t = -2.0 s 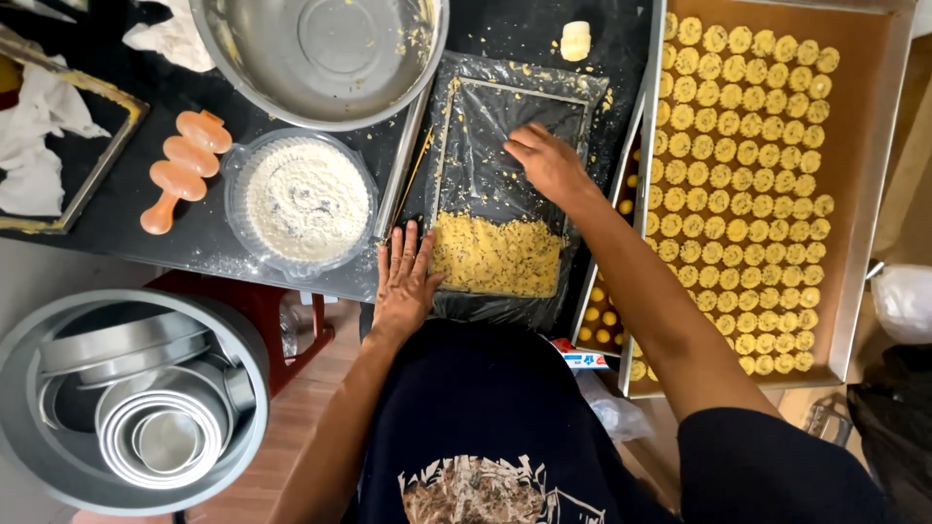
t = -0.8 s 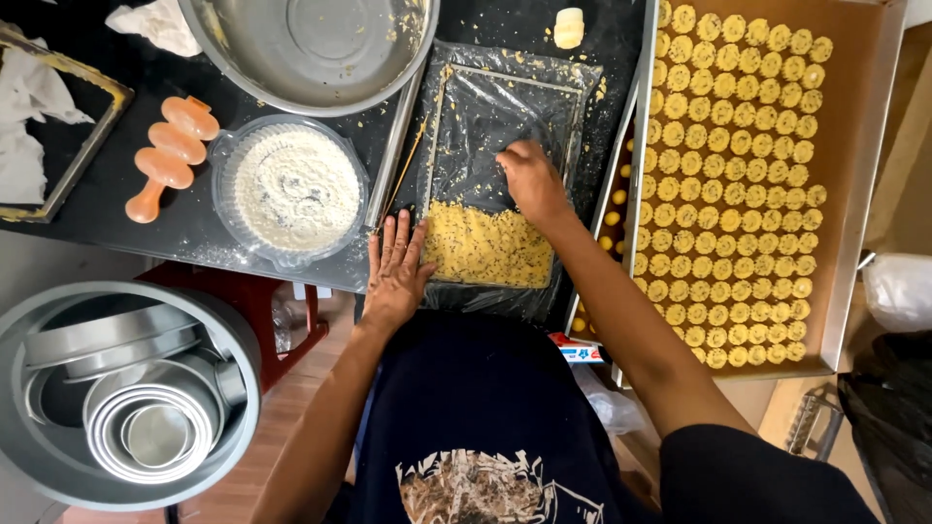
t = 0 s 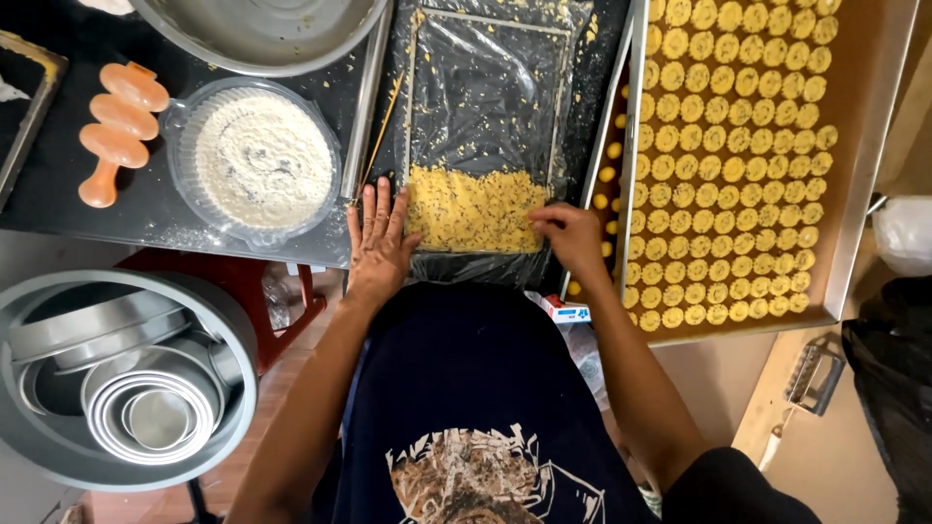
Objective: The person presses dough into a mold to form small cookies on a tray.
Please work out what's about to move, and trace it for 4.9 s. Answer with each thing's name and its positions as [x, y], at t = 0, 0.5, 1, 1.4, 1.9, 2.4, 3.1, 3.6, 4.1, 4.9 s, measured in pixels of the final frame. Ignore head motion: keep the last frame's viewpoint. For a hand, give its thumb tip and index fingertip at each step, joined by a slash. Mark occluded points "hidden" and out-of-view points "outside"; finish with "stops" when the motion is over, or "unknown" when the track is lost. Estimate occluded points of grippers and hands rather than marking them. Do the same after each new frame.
clear plastic sheet: [485, 146] [485, 146] [485, 146] [485, 146] [485, 146] [479, 173] [485, 169] stops
left hand: [420, 234]/[403, 187] [421, 234]/[403, 188] [427, 229]/[421, 189] [453, 197]/[473, 176] [405, 305]/[384, 282] [429, 329]/[422, 334] [413, 330]/[407, 322] [429, 273]/[415, 251] [431, 279]/[409, 247] [451, 278]/[434, 246]
right hand: [538, 222]/[532, 213] [534, 245]/[527, 217] [519, 241]/[535, 199] [504, 194]/[503, 164] [540, 304]/[528, 302] [505, 320]/[502, 307] [515, 306]/[497, 307] [478, 284]/[472, 263] [466, 287]/[464, 249] [472, 289]/[465, 256]

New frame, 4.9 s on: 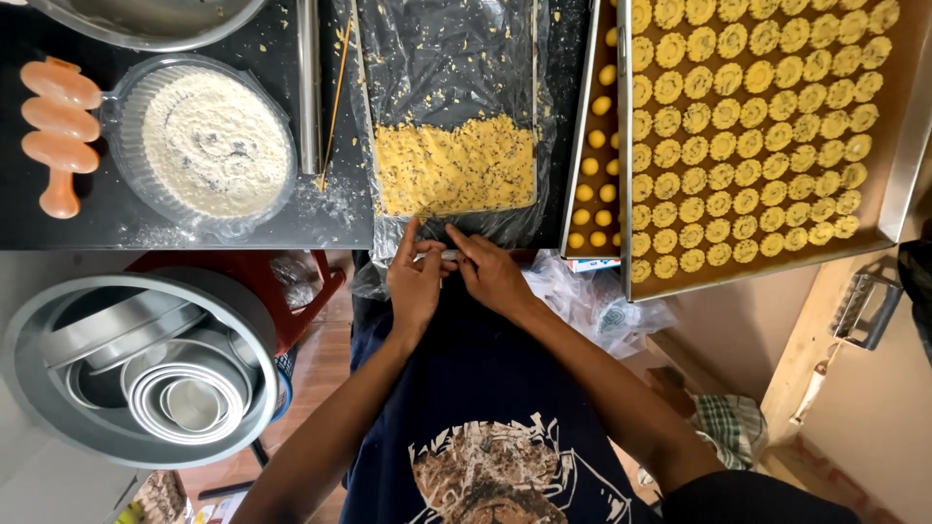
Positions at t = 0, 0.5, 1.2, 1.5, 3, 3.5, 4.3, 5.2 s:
left hand: [436, 250]/[415, 217] [465, 244]/[455, 218] [483, 238]/[477, 213] [494, 236]/[491, 212] [469, 231]/[462, 221] [467, 228]/[461, 220] [480, 181]/[483, 165] [487, 198]/[486, 154]
right hand: [460, 259]/[447, 225] [497, 240]/[489, 219] [510, 233]/[515, 210] [508, 232]/[510, 210] [492, 212]/[509, 204] [505, 211]/[518, 210] [511, 185]/[504, 158] [490, 204]/[501, 161]

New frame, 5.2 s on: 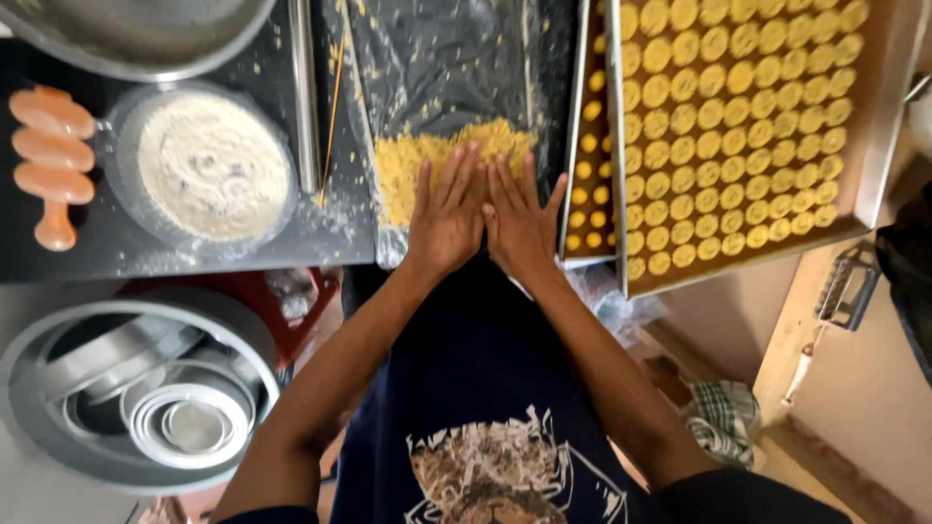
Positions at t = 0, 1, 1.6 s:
clear plastic sheet: [451, 119] [451, 119] [449, 143]
left hand: [483, 203]/[480, 161] [393, 286]/[382, 265] [393, 298]/[388, 297]
right hand: [486, 209]/[495, 166] [533, 279]/[532, 271] [534, 283]/[533, 289]

